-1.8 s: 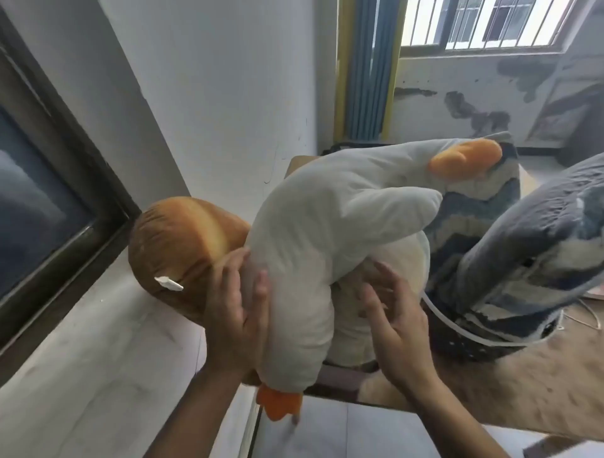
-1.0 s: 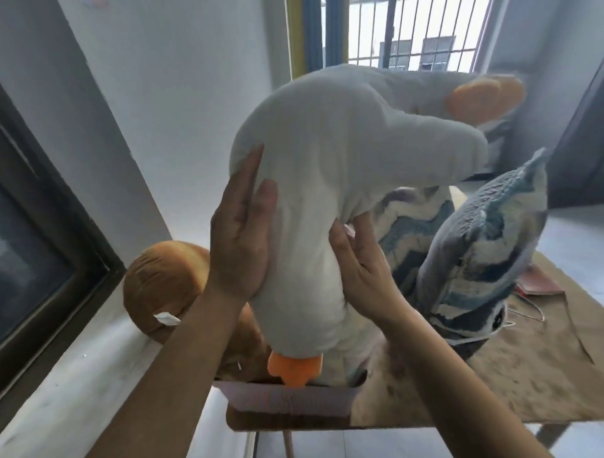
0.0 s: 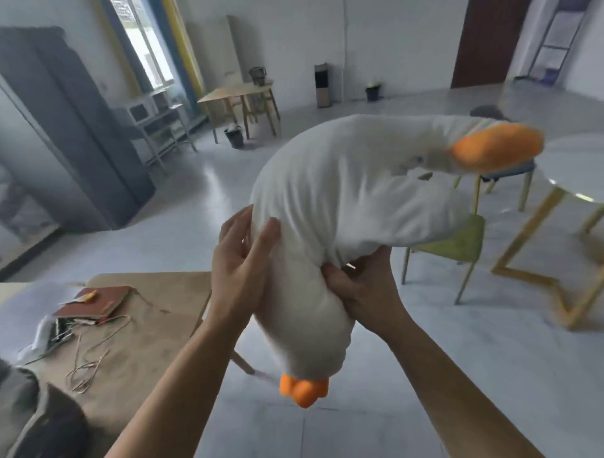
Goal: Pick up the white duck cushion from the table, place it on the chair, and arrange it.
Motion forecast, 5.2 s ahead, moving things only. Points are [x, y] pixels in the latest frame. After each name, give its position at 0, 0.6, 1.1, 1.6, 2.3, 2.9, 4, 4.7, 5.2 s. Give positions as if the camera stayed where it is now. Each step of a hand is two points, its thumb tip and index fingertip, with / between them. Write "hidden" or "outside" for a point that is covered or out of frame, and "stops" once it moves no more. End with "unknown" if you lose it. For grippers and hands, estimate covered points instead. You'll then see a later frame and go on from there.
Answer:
white duck plush cushion: [326, 212] [394, 150] [417, 89] [432, 65] [484, 59] [521, 69] [501, 138] stops
left hand: [271, 218]/[269, 204] [368, 148]/[365, 146] [399, 90]/[398, 86] [417, 63]/[416, 62] [469, 61]/[475, 60] [510, 60]/[516, 67] [493, 138]/[483, 140] [498, 128]/[502, 128] [495, 132]/[498, 129]
right hand: [321, 264]/[349, 225] [397, 173]/[404, 167] [415, 112]/[419, 96] [426, 83]/[431, 70] [472, 70]/[488, 71] [518, 77]/[525, 74] [497, 144]/[509, 150] [497, 146]/[506, 149] [505, 139]/[513, 140]

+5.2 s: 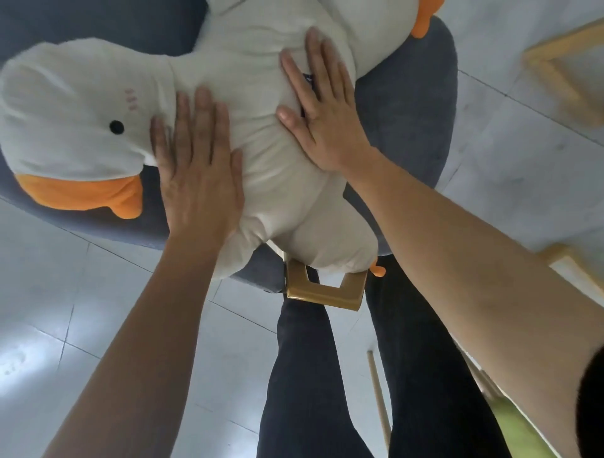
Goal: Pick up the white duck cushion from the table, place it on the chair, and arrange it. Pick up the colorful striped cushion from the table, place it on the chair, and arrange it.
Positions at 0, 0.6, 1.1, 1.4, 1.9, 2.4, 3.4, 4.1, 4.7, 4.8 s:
white duck plush cushion: [260, 113] [251, 129] [266, 120] [255, 117] [255, 114] [264, 115] [264, 130] [282, 158] stops
left hand: [229, 147]/[209, 100] [245, 238]/[239, 200] [180, 135]/[173, 87] [85, 78]/[57, 59] [82, 84]/[66, 56] [284, 116]/[259, 61] [279, 243]/[268, 211] unknown
right hand: [282, 106]/[292, 58] [317, 254]/[333, 198] [293, 185]/[313, 156] [182, 135]/[183, 66] [179, 57]/outside [298, 24]/outside [329, 252]/[346, 212] unknown

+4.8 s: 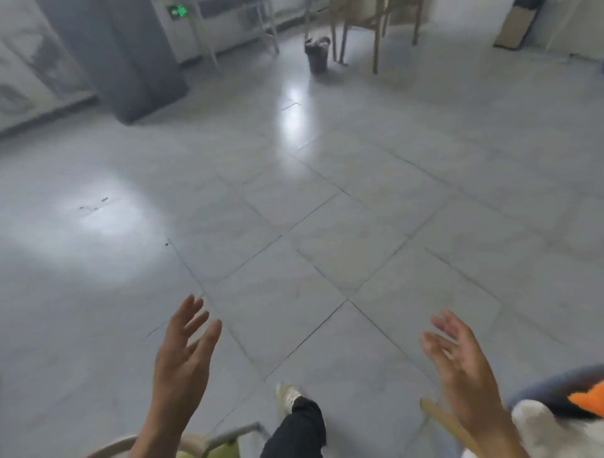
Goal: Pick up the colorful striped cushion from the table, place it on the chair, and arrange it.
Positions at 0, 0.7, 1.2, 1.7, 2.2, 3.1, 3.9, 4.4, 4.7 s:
left hand: [215, 326]/[196, 295] outside outside outside outside unknown
right hand: [418, 337]/[436, 311] [139, 204]/[138, 184] outside outside outside outside unknown

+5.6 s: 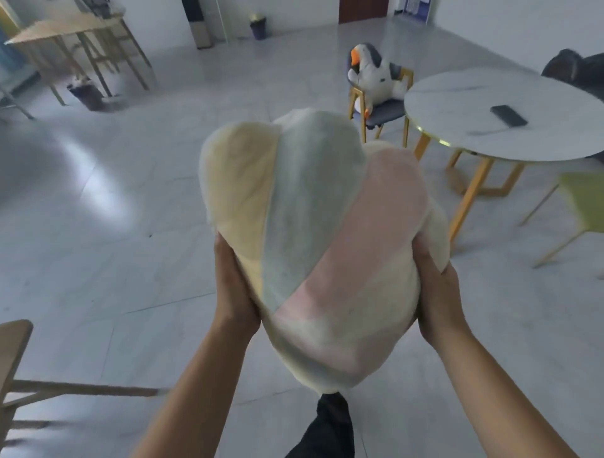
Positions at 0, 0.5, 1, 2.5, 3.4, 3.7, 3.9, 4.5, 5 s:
pastel striped shell cushion: [326, 246] [364, 138] [360, 133] [318, 164] [317, 163] [316, 167] [317, 165] [318, 164] [314, 167]
left hand: [231, 228]/[265, 224] [315, 87]/[298, 100] [346, 118]/[328, 121] [314, 157]/[305, 150] [326, 155]/[317, 146] [322, 150]/[317, 143] [319, 148]/[315, 143] [319, 151]/[315, 144] [325, 185]/[316, 165]
right hand: [416, 238]/[403, 236] [406, 121]/[418, 117] [389, 114]/[393, 120] [332, 159]/[335, 160] [336, 152]/[344, 151] [330, 172]/[337, 171] [333, 177]/[343, 177] [326, 184]/[331, 176] [328, 154]/[335, 154]

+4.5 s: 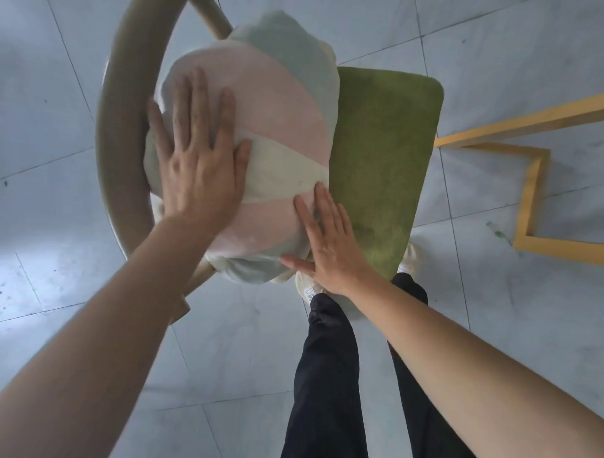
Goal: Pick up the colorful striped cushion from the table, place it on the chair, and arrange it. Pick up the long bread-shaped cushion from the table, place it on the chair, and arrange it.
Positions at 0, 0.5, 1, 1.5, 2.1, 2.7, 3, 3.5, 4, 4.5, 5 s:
pastel striped shell cushion: [255, 156] [243, 150] [252, 165] [245, 187] stops
left hand: [243, 134]/[218, 84] [282, 250]/[241, 189] [283, 284]/[256, 245] unknown
right hand: [282, 254]/[302, 197] [287, 96]/[320, 60] [325, 242]/[335, 222] unknown

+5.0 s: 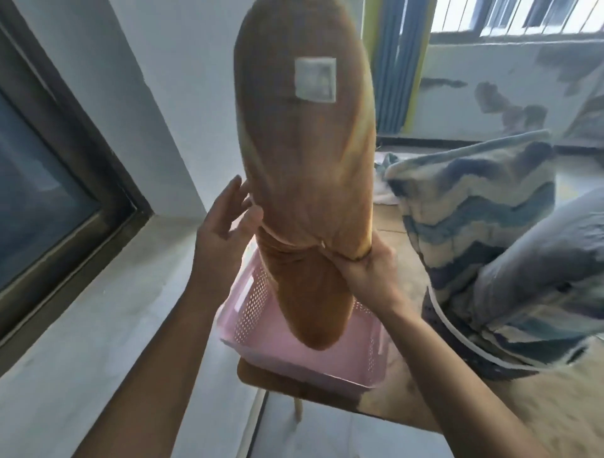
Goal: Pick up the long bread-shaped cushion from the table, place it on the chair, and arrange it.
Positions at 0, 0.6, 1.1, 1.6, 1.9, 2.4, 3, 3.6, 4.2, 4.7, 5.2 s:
long bread-shaped cushion: [307, 179] outside hidden hidden hidden hidden hidden hidden hidden hidden hidden
left hand: [267, 200]/[241, 173] outside/[507, 303] unknown
right hand: [321, 246]/[341, 236] outside unknown

